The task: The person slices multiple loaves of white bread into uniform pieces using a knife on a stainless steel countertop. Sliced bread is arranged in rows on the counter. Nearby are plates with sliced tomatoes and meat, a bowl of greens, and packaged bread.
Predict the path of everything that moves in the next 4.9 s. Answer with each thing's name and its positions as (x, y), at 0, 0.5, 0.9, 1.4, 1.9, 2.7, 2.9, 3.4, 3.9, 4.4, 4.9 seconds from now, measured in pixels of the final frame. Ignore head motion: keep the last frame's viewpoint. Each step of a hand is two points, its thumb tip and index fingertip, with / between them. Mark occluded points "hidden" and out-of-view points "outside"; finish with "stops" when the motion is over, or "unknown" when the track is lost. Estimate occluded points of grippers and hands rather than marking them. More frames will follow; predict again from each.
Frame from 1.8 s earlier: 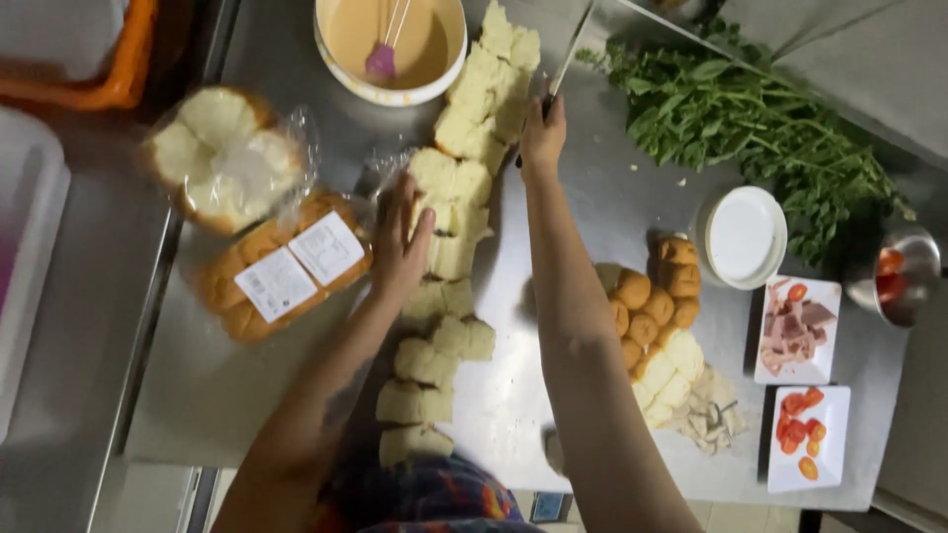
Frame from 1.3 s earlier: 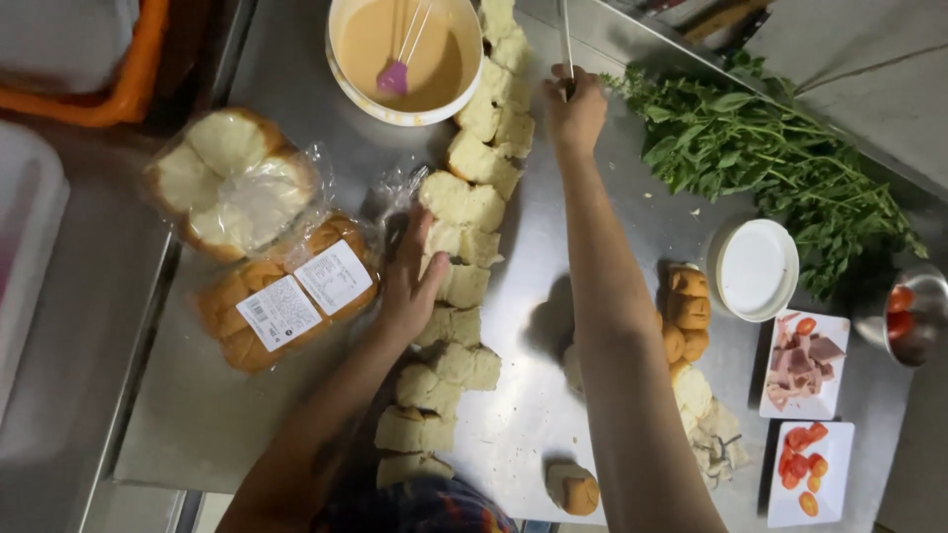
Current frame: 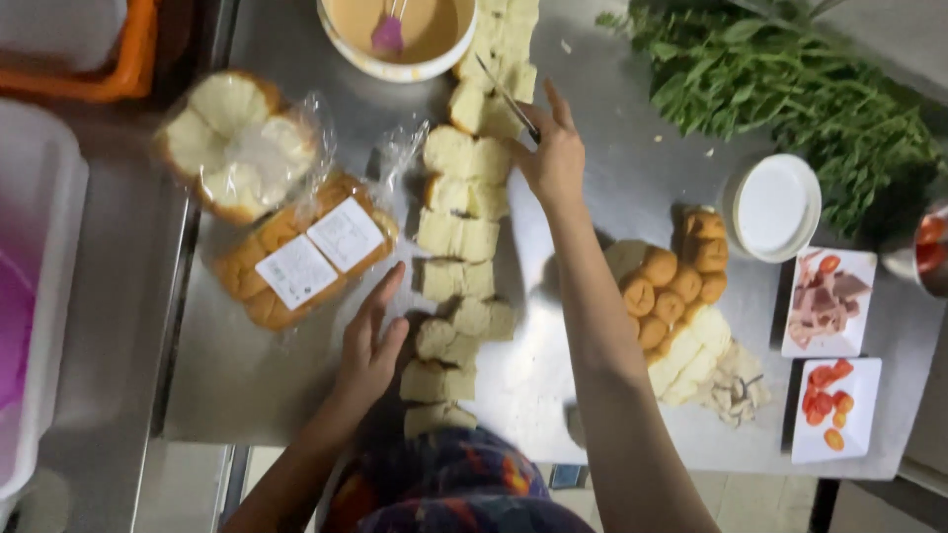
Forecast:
black-handled knife: (510, 99) (486, 256) (510, 316) (478, 333) (465, 416) (663, 398) hidden hidden hidden (656, 299) (718, 276)
slab of six bread rolls: (655, 296) (655, 296) (655, 296) (655, 296) (655, 296) (657, 305) (649, 292) (579, 317) (624, 332) (624, 290) (645, 308)
slab of pull-apart rolls: (622, 264) (622, 264) (622, 264) (622, 264) (622, 264) (619, 310) (618, 321) (577, 346) (560, 385) stops
small white bread roll: hidden hidden hidden hidden hidden hidden hidden hidden hidden (596, 285) (631, 339)
split-open bread roll: (483, 318) (483, 318) (483, 320) (449, 319) (456, 316) (456, 316) (456, 316) (456, 316) hidden hidden hidden
split-open bread roll: (437, 382) (437, 382) (437, 382) (437, 382) (437, 389) (430, 408) (430, 408) (430, 408) hidden hidden hidden
left hand: (401, 317)/(399, 272) (370, 354)/(372, 316) (416, 358)/(402, 324) (409, 358)/(399, 339) (417, 428)/(391, 380) (616, 379)/(686, 340) (632, 350)/(664, 310) (591, 371)/(563, 313) (603, 323)/(609, 327) (601, 294)/(556, 244) (654, 314)/(643, 310)
right hand: (503, 140)/(513, 106) (483, 283)/(482, 250) (500, 338)/(513, 311) (475, 350)/(481, 323) (477, 445)/(473, 399) (650, 402)/(680, 377) (663, 418)/(688, 390) (625, 398)/(641, 369) (658, 392)/(711, 337) (627, 324)/(678, 298) (657, 332)/(684, 270)

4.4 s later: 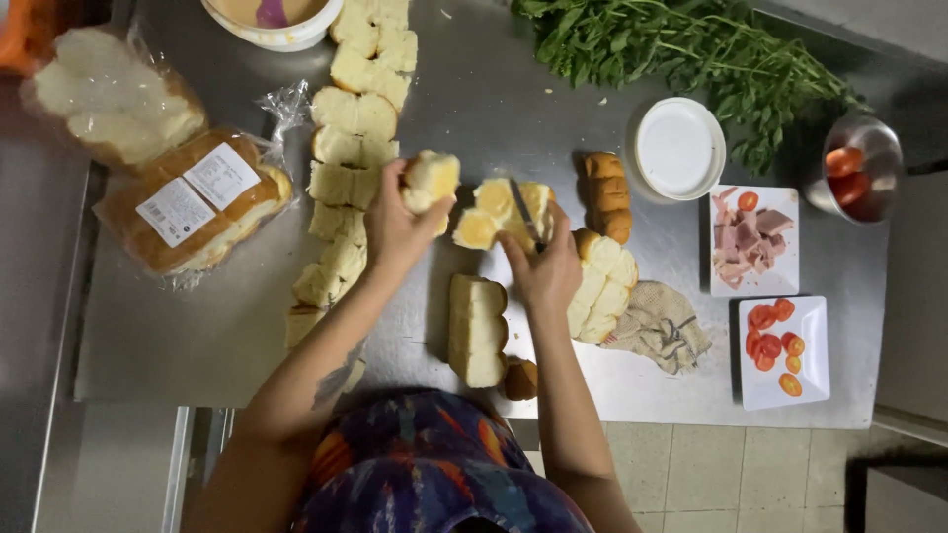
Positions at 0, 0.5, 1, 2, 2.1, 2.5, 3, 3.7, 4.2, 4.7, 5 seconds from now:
black-handled knife: (524, 213) (543, 161) (494, 164) (445, 84) (445, 86) (495, 125) (474, 42) (513, 147) (448, 144) (473, 158) (498, 124)
slab of six bread rolls: (504, 215) (500, 212) (498, 233) (508, 208) stops
small white bread roll: (430, 181) (465, 232) (422, 152) (457, 102) (458, 103) (473, 94) (457, 13) (452, 6) stops
small white bread roll: hidden hidden (460, 223) (460, 223) (460, 223) (460, 223) (460, 223) (457, 178) (449, 139) (457, 124) (470, 91)
left hand: (453, 201)/(408, 160) (494, 207)/(501, 217) (445, 176)/(419, 131) (440, 117)/(444, 94) (442, 115)/(444, 94) (453, 98)/(464, 68) outside (454, 194)/(463, 174) (438, 159)/(445, 144) (448, 128)/(446, 119) (462, 110)/(453, 83)
right hand: (500, 240)/(547, 211) (497, 223)/(515, 161) (485, 202)/(500, 183) (462, 133)/(459, 102) (467, 141)/(462, 108) (511, 164)/(507, 141) (487, 76)/(481, 55) (516, 194)/(522, 165) (461, 192)/(457, 160) (485, 207)/(485, 180) (520, 165)/(507, 146)

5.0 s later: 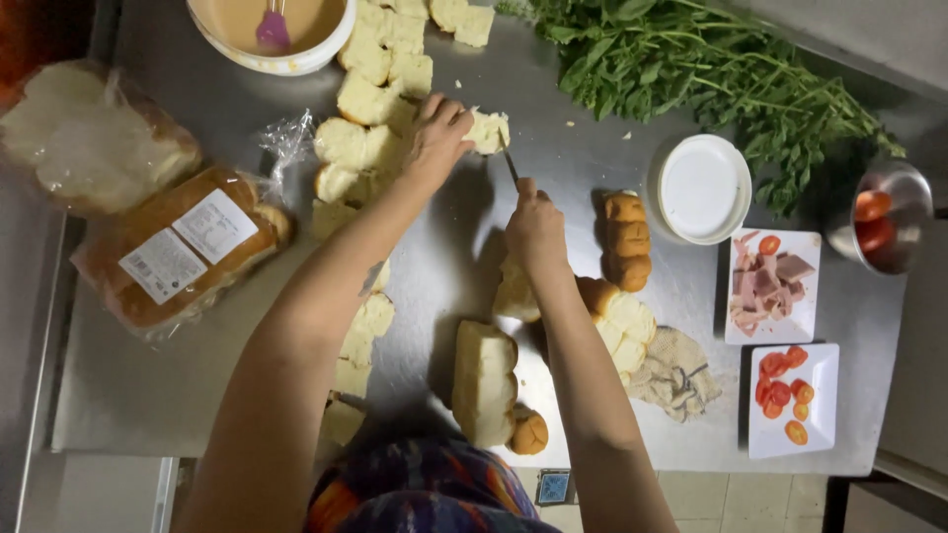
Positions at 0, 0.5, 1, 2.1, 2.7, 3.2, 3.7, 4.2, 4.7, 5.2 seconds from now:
black-handled knife: (512, 167) (494, 87) (582, 244) (604, 215) (503, 205) (485, 180) (520, 185) (534, 104) (540, 96) (502, 255)
slab of six bread rolls: (517, 290) (517, 290) (547, 290) (533, 290) (523, 284) (515, 279) stops
small white bread roll: (484, 132) (474, 50) (465, 52) stops
small white bread roll: hidden hidden hidden (479, 261) (483, 166) (481, 168) (498, 163) (486, 130) (481, 92) (473, 89)
small white bread roll: hidden hidden hidden hidden (423, 310) (423, 310) (423, 310) (423, 310) (423, 310) (450, 243)
left hand: (474, 147)/(465, 122) (454, 52)/(451, 34) (505, 268)/(570, 259) (473, 286)/(483, 244) (476, 182)/(476, 154) (469, 173)/(474, 157) (472, 162)/(466, 154) (451, 127)/(467, 118) (446, 126)/(455, 104) (444, 264)/(448, 235)
right hand: (535, 213)/(521, 190) (507, 129)/(499, 110) (530, 298)/(582, 270) (560, 246)/(560, 252) (500, 237)/(512, 227) (483, 202)/(492, 216) (527, 227)/(524, 243) (504, 120)/(529, 116) (525, 93)/(535, 89) (512, 311)/(520, 275)

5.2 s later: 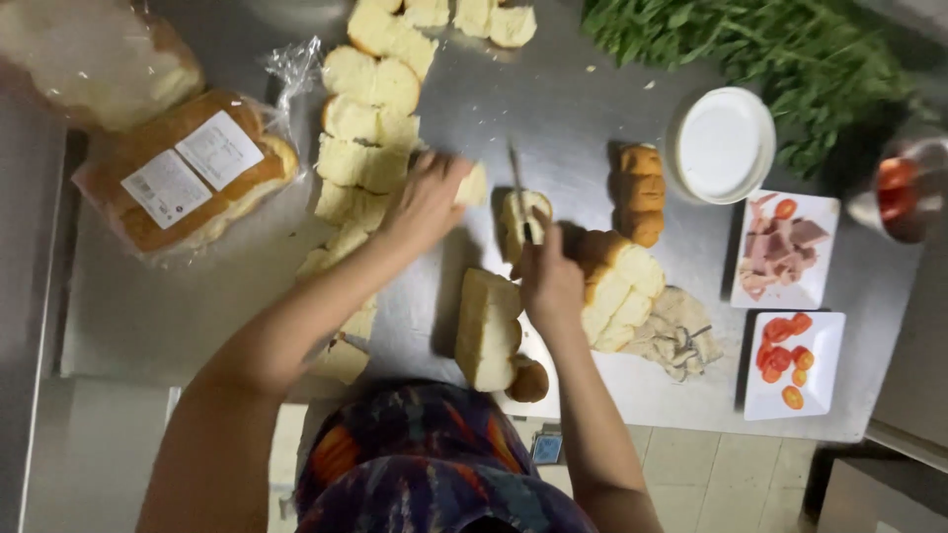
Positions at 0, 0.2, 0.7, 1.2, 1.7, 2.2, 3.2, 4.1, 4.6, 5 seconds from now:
black-handled knife: (520, 192) (507, 158) (483, 107) (520, 133) (555, 102) (575, 187) (482, 154) (513, 127) (578, 220) (524, 183)
small white bread roll: (465, 184) (498, 117) (494, 111) (498, 98) (476, 46) stops
small white bread roll: hidden hidden hidden hidden hidden (508, 198) (481, 155) (477, 86) stops
small white bread roll: hidden hidden hidden hidden hidden (535, 235) (548, 241) (548, 241) (535, 207) (525, 181)
left hand: (457, 206)/(464, 174) (487, 132)/(492, 116) (475, 123)/(480, 118) (476, 112)/(490, 87) (498, 123)/(514, 98) (514, 214)/(519, 184) (463, 174)/(469, 150) (441, 85)/(438, 52) (526, 223)/(528, 202) (506, 201)/(519, 184)
right hand: (527, 250)/(538, 215) (501, 208)/(510, 186) (486, 162)/(492, 131) (514, 192)/(524, 161) (553, 165)/(557, 129) (521, 235)/(570, 214) (489, 209)/(492, 178) (517, 183)/(519, 152) (572, 283)/(583, 253) (527, 237)/(531, 206)

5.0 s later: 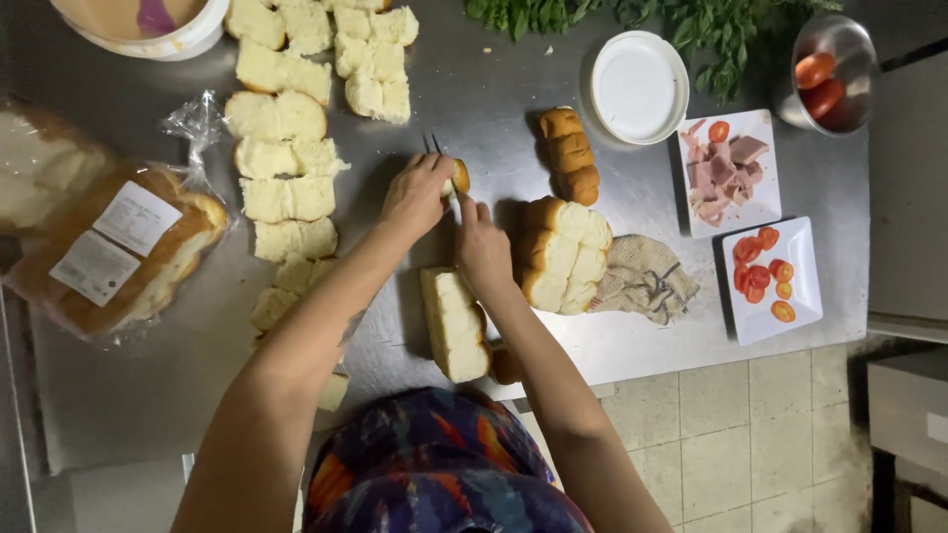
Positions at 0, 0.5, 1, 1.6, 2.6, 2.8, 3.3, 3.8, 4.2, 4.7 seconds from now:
black-handled knife: (447, 178) (453, 202) (446, 173) (491, 290) (485, 175) (423, 214) (399, 220) (419, 210) (451, 202) (456, 264)
slab of pull-apart rolls: (455, 323) (455, 323) (455, 323) (451, 342) stops
small white bread roll: (453, 176) (446, 173) (389, 139) (380, 140) stops
small white bread roll: hidden hidden hidden (421, 274) (396, 208) (396, 201) (402, 203) (396, 184) (395, 177) (385, 179)
small white bread roll: hidden hidden hidden hidden (479, 210) (476, 209) (476, 209) (476, 209) (476, 209) (430, 226)
left hand: (439, 200)/(445, 180) (435, 190)/(435, 167) (362, 161)/(362, 142) (436, 308)/(423, 260) (387, 230)/(405, 197) (397, 229)/(380, 188) (394, 222)/(386, 203) (374, 189)/(375, 173) (392, 198)/(383, 178) (427, 247)/(427, 235)
right hand: (466, 228)/(461, 198) (467, 237)/(460, 212) (458, 221)/(458, 190) (436, 353)/(501, 298) (470, 229)/(499, 202) (447, 274)/(447, 232) (427, 274)/(414, 238) (441, 262)/(436, 235) (462, 259)/(466, 228) (470, 319)/(471, 288)

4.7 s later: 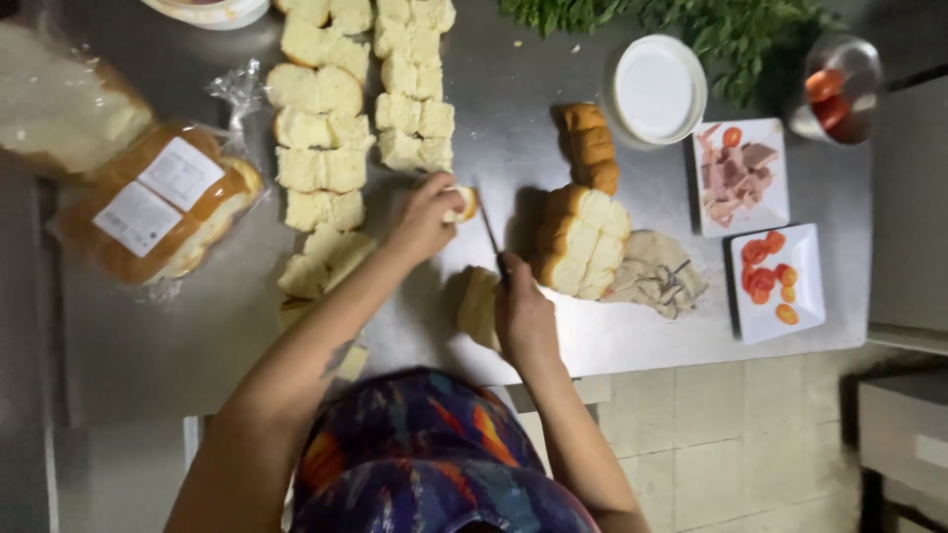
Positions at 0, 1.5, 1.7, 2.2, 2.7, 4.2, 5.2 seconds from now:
black-handled knife: (490, 234) (528, 257) (553, 343) (551, 325) (549, 305) (430, 265) (456, 255)
slab of pull-apart rolls: (480, 308) (480, 308) (497, 315) (480, 310) (491, 331) (489, 310) (489, 310)
small white bread roll: (459, 203) (429, 184) stops
small white bread roll: hidden hidden hidden hidden (394, 339) (426, 245) (437, 225)
small white bread roll: hidden hidden hidden hidden (419, 288) (502, 257) (502, 257)
left hand: (456, 222)/(458, 209) (430, 241)/(420, 215) (516, 369)/(505, 275) (460, 331)/(470, 281) (416, 328)/(436, 303) (425, 266)/(415, 230) (427, 237)/(418, 226)
right hand: (501, 288)/(503, 258) (515, 311)/(527, 276) (541, 348)/(557, 329) (517, 340)/(557, 312) (504, 324)/(510, 319) (438, 316)/(440, 291) (454, 305)/(458, 284)

